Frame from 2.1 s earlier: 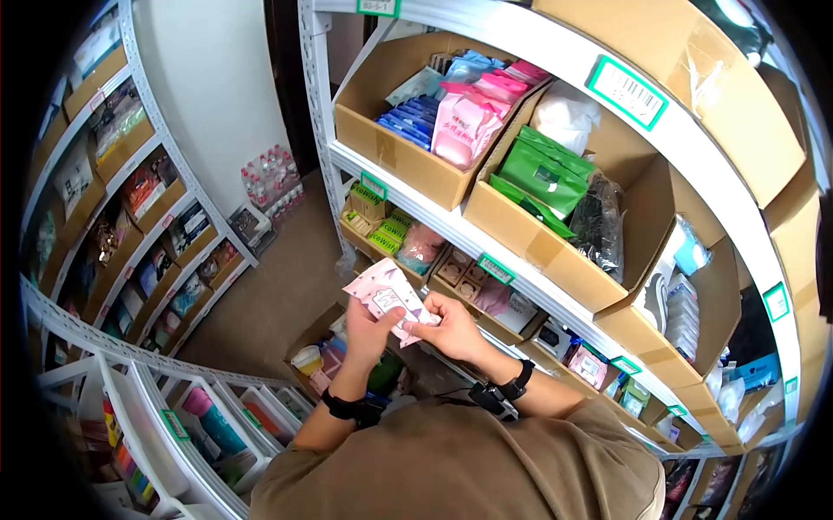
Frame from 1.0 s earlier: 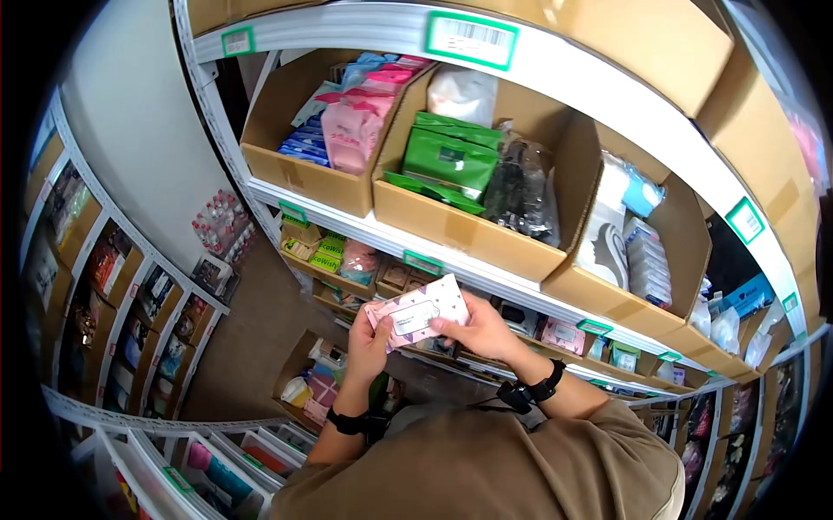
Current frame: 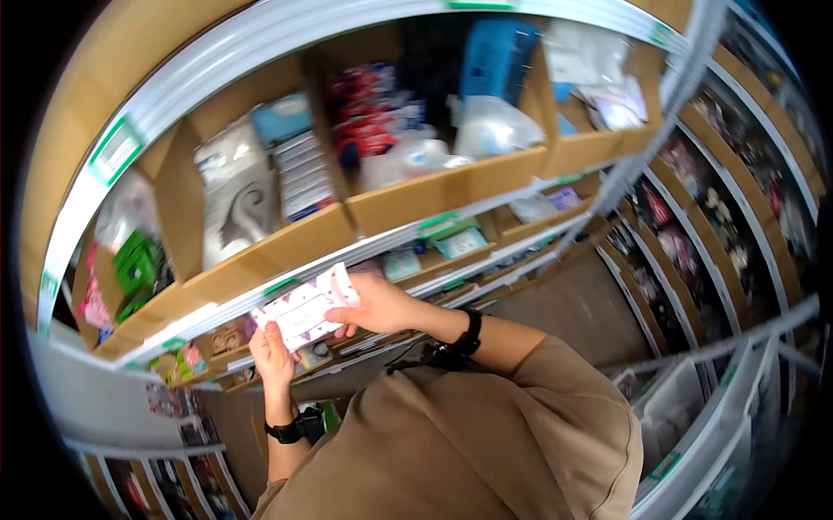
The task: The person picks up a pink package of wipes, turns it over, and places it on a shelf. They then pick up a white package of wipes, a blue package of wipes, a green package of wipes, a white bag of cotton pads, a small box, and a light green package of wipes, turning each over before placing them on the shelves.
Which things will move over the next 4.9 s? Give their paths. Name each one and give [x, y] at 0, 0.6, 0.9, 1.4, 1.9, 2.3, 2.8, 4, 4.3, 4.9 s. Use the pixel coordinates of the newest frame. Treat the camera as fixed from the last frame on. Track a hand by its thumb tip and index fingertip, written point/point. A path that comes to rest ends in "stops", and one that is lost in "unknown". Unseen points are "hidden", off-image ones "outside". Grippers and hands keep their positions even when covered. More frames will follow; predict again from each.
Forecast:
pink patterned wipes pack: [307, 308] [421, 278] [429, 300] [418, 299] [375, 297] [343, 298] hidden hidden hidden hidden
stack of pink wipes packs: [351, 284] [351, 284] [351, 284] [351, 284] [351, 284] [357, 303] [363, 298] [363, 293] [361, 292] [351, 300]
left hand: [266, 319]/[285, 311] [406, 301]/[405, 286] [414, 321]/[412, 308] [362, 306]/[353, 296] [341, 323]/[329, 314] [337, 310]/[315, 301] [353, 299]/[341, 295] [362, 302]/[349, 290] [364, 304]/[348, 291] [316, 294]/[316, 291]
right hand: [330, 310]/[326, 298] [445, 285]/[445, 272] [451, 308]/[452, 301] [433, 292]/[435, 283] [391, 291]/[391, 279] [355, 285]/[352, 278] [360, 292]/[360, 283] [347, 273]/[344, 263] [352, 288]/[351, 277] [359, 283]/[344, 269]

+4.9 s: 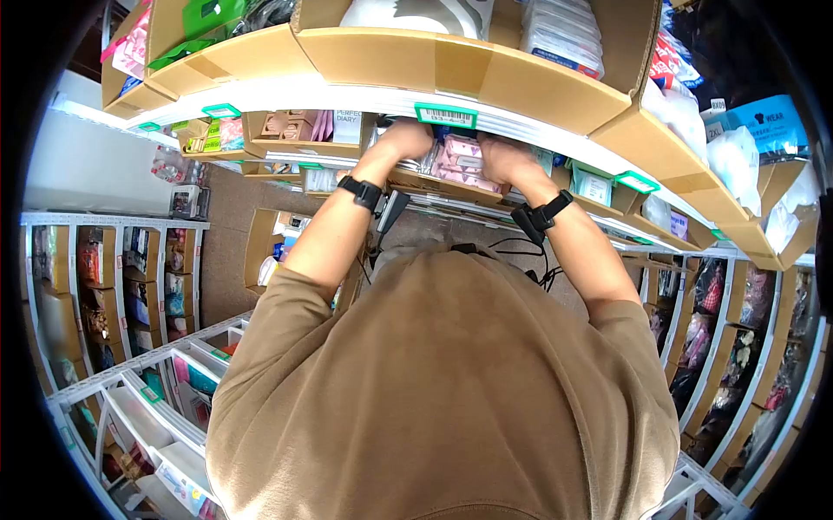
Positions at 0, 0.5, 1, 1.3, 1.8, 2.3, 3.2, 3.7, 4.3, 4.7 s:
left hand: [437, 134]/[435, 130] [461, 116]/[462, 105] [440, 134]/[442, 120] [435, 155]/[436, 131] [445, 148]/[436, 134] [479, 165]/[455, 135] [449, 173]/[444, 154] [446, 163]/[439, 146] [433, 137]/[428, 126] [453, 154]/[432, 143]
right hand: [495, 156]/[485, 130] [490, 170]/[484, 143] [493, 159]/[488, 133] [488, 154]/[483, 128] [490, 151]/[489, 131] [491, 148]/[496, 127] [484, 142]/[480, 133] [490, 141]/[486, 136] [482, 131]/[486, 129] [483, 161]/[485, 144]

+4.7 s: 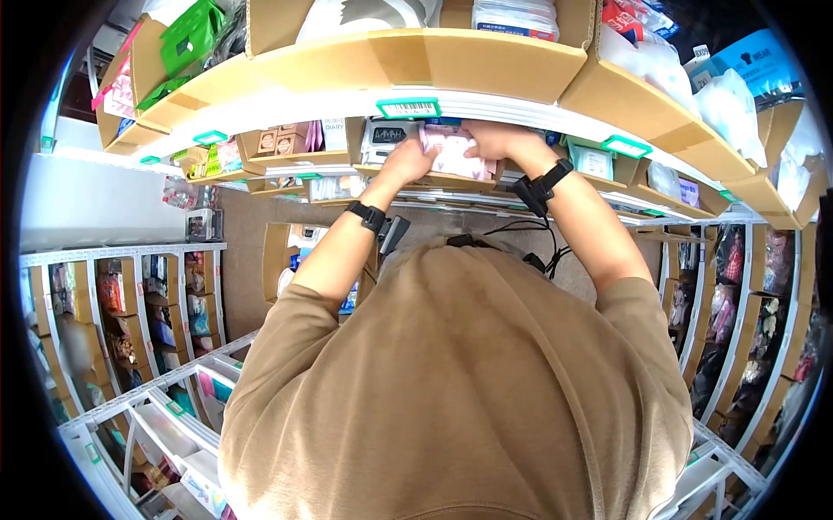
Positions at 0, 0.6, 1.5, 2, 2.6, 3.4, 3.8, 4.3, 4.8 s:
stack of pink wipes packs: [454, 152] [447, 151] [453, 152] [454, 150] [449, 154] [437, 148] [431, 146] [439, 146] [447, 147]
left hand: [440, 146]/[419, 138] [441, 162]/[423, 137] [445, 146]/[442, 127] [433, 152]/[448, 141] [433, 158]/[447, 137] [443, 122]/[436, 108] [397, 113]/[395, 112] [409, 115]/[423, 111] [425, 114]/[436, 107]
right hand: [469, 149]/[469, 131] [473, 165]/[469, 138] [481, 163]/[471, 149] [485, 167]/[478, 153] [477, 156]/[470, 130] [450, 166]/[444, 129] [455, 169]/[445, 143] [450, 155]/[461, 122] [467, 115]/[453, 118]

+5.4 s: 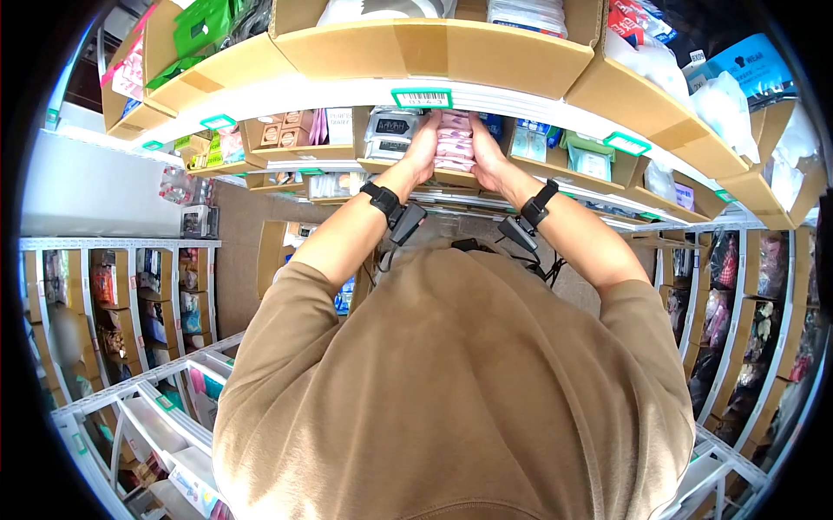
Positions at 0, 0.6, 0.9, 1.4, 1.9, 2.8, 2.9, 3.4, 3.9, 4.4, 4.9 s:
stack of pink wipes packs: [454, 142] [459, 142] [473, 144] [472, 150] [473, 149] [482, 138] stops
small pink packet: hidden hidden hidden hidden [330, 187] [298, 297] [299, 294] [308, 295] stops
white wipes pack with black label: hidden hidden hidden hidden hidden hidden hidden hidden [310, 298] [314, 294] [206, 261]
left hand: [435, 107]/[452, 110] [435, 104]/[462, 112] [455, 110]/[483, 118] [422, 110]/[441, 123] [309, 193]/[322, 184] [251, 300]/[246, 298] [263, 304]/[260, 302] [313, 318]/[312, 319] [325, 298]/[323, 300] [319, 298]/[321, 299] [216, 272]/[207, 268]
right hand: [474, 109]/[450, 117] [473, 107]/[453, 118] [478, 137]/[502, 115] [487, 154]/[465, 117] [482, 148]/[468, 101] [271, 240]/[264, 230] [277, 239]/[272, 230] [314, 258]/[315, 252] [335, 276]/[337, 272] [329, 260]/[330, 258] [208, 253]/[209, 245]

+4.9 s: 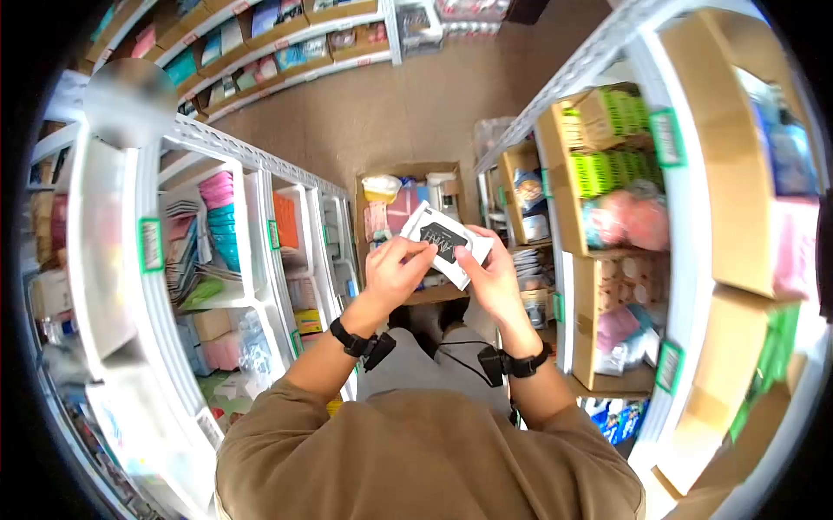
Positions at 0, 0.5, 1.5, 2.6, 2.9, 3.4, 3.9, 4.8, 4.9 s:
white wipes pack with black label: [445, 243] [526, 351] [571, 429] [581, 510] outside [554, 512] [571, 469] [596, 400] [598, 398]
left hand: [427, 255]/[433, 247] [449, 321]/[457, 307] [561, 394]/[554, 392] [585, 497]/[584, 494] [578, 511]/[579, 506] [552, 506]/[574, 497] [574, 456]/[588, 444] [531, 378]/[537, 368] [534, 372]/[539, 362]
right hand: [460, 246]/[467, 226] [554, 375]/[578, 334] [576, 455]/[584, 439] outside/[583, 519] outside outside [569, 481]/[580, 478] [593, 405]/[611, 395] [591, 400]/[607, 389]

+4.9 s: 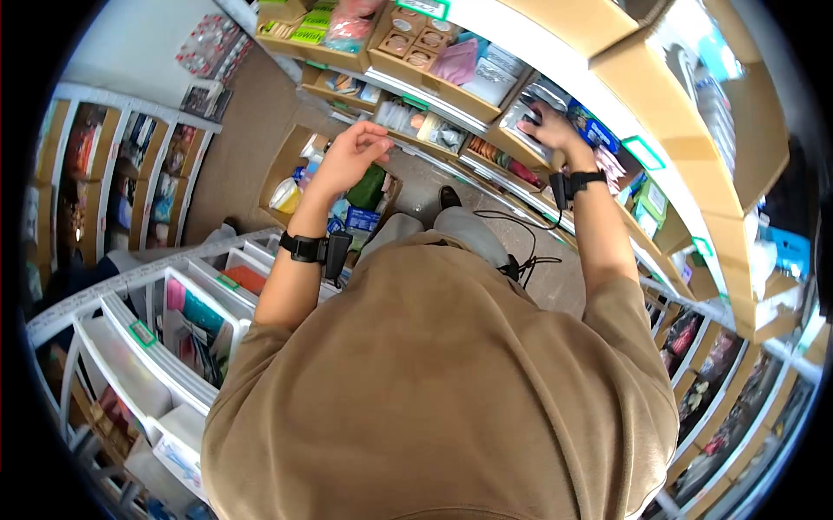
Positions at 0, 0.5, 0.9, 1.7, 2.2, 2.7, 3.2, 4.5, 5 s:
white wipes pack with black label: hidden hidden hidden [361, 238] [299, 195] [248, 153] [246, 160] [606, 156] [634, 194]
left hand: [386, 139]/[387, 131] [300, 186]/[300, 186] [324, 235]/[324, 237] [354, 233]/[352, 232] [296, 211]/[293, 210] [211, 174]/[192, 163] [243, 167]/[230, 148] [582, 162]/[580, 159] [610, 191]/[605, 193]
right hand: [520, 120]/[531, 103] [496, 126]/[506, 113] [396, 182]/[399, 171] [386, 191]/[386, 187] [334, 178]/[333, 171] [275, 140]/[270, 137] [281, 173]/[284, 155] [631, 183]/[625, 176] [651, 222]/[647, 216]

